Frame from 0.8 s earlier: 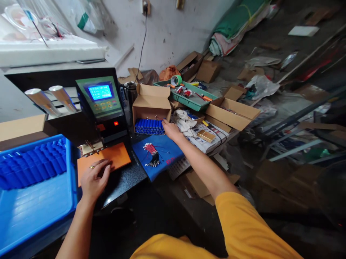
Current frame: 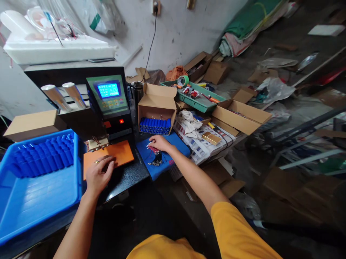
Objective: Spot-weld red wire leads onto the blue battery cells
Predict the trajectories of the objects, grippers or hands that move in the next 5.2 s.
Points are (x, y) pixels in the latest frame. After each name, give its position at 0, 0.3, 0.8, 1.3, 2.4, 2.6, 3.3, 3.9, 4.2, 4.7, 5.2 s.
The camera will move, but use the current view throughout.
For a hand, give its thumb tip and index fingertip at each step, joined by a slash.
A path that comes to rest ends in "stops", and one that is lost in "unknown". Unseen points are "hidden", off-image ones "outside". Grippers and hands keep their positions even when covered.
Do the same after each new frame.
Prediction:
red and black wire lead: hidden (150, 145) (156, 137) (157, 133) (108, 163) (106, 162) (105, 152) (106, 152) (106, 152) (114, 150) (107, 147)
blue battery cell: hidden hidden hidden hidden hidden hidden hidden (2, 172) (43, 168) (105, 151) (104, 153)
left hand: (113, 162)/(114, 159) (114, 161)/(114, 158) (114, 162)/(114, 159) (114, 162)/(114, 158) (107, 163)/(108, 168) (101, 164)/(104, 164) (16, 172)/(11, 154) (12, 171)/(6, 168) (56, 165)/(51, 161) (110, 153)/(110, 150) (108, 153)/(108, 147)
right hand: (150, 144)/(149, 143) (150, 143)/(150, 144) (153, 132)/(157, 133) (159, 124)/(161, 127) (106, 162)/(110, 162) (104, 160)/(109, 160) (104, 153)/(111, 154) (105, 152)/(112, 154) (106, 152)/(112, 153) (113, 147)/(116, 150) (107, 145)/(107, 148)

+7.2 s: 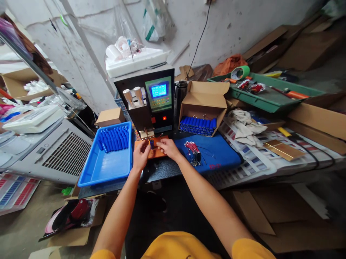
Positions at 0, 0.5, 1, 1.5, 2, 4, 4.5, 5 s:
left hand: (149, 145)/(148, 141) (151, 152)/(151, 153) (153, 152)/(154, 155) (154, 148)/(154, 145) (152, 146)/(150, 144) stops
right hand: (155, 143)/(159, 147) (156, 142)/(160, 147) (153, 149)/(154, 150) (157, 141)/(159, 144) (157, 141)/(158, 145) (151, 139)/(152, 143) stops

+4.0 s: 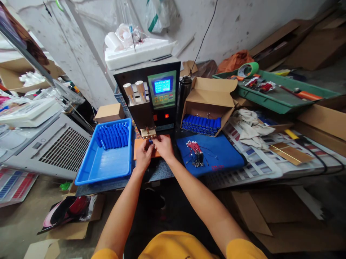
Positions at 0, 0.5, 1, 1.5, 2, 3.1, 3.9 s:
blue battery cell: (148, 144) (148, 144) (148, 144) (156, 149) hidden (219, 125) hidden
left hand: (153, 144)/(153, 140) (153, 144)/(153, 140) (153, 145)/(153, 142) (156, 151)/(155, 145) (174, 148)/(179, 142) (175, 158)/(179, 155) (174, 154)/(175, 151)
right hand: (152, 137)/(153, 142) (152, 138)/(153, 142) (153, 139)/(154, 145) (156, 149)/(157, 148) (176, 147)/(177, 147) (215, 124)/(211, 132) (198, 145)/(195, 147)

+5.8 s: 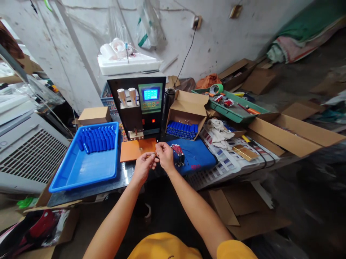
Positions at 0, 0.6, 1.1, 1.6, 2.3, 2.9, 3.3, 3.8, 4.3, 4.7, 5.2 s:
red and black wire lead: (156, 155) (143, 155) (143, 147) (143, 148) (145, 145) (140, 141) (139, 140) (139, 140) (140, 141) (141, 143) (144, 145)
blue battery cell: hidden hidden hidden (86, 148) (137, 145) (136, 145) (136, 145) (136, 145) (136, 146) (136, 145) (140, 144)
left hand: (155, 154)/(155, 154) (146, 156)/(146, 158) (96, 144)/(95, 145) (87, 145)/(85, 148) (142, 147)/(142, 144) (141, 146)/(141, 142) (141, 146)/(142, 143) (141, 146)/(142, 143) (142, 146)/(142, 143) (142, 146)/(142, 142) (134, 151)/(132, 149)

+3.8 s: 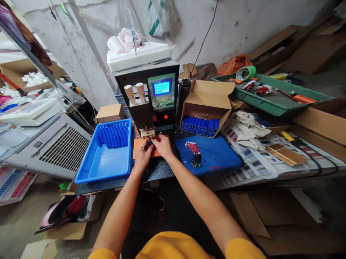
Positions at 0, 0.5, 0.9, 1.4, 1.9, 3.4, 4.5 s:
red and black wire lead: (151, 139) (152, 140) (153, 142) (156, 144) (154, 147) (156, 141) (152, 140)
left hand: (153, 145)/(154, 142) (154, 145)/(154, 141) (154, 145)/(154, 141) (145, 150)/(144, 148) (152, 145)/(152, 148) (153, 144)/(153, 143) (151, 144)/(153, 141)
right hand: (151, 138)/(151, 139) (153, 139)/(153, 140) (153, 141)/(156, 144) (155, 141)/(158, 145) (156, 144)/(158, 147) (156, 138)/(159, 142) (150, 139)/(152, 141)

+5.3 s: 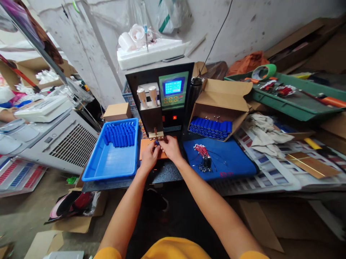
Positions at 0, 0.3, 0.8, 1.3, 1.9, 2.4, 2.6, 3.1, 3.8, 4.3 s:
blue battery cell: (156, 143) (156, 143) (160, 146) (165, 149) (222, 132) (223, 129) hidden hidden hidden hidden
red and black wire lead: hidden hidden hidden hidden hidden hidden hidden (195, 148) (204, 141) (174, 149)
left hand: (159, 146)/(159, 141) (158, 146)/(160, 142) (160, 149)/(161, 144) (162, 152)/(167, 145) (172, 158)/(174, 153) (173, 158)/(174, 156) (173, 158)/(173, 156) (173, 156)/(173, 156) (175, 156)/(175, 152) (170, 153)/(170, 155)
right hand: (158, 140)/(160, 142) (159, 140)/(160, 143) (164, 147)/(165, 144) (169, 151)/(170, 150) (220, 131)/(215, 136) (220, 128)/(216, 135) (219, 136)/(216, 143) (197, 146)/(195, 147) (202, 130)/(204, 134) (173, 141)/(174, 144)

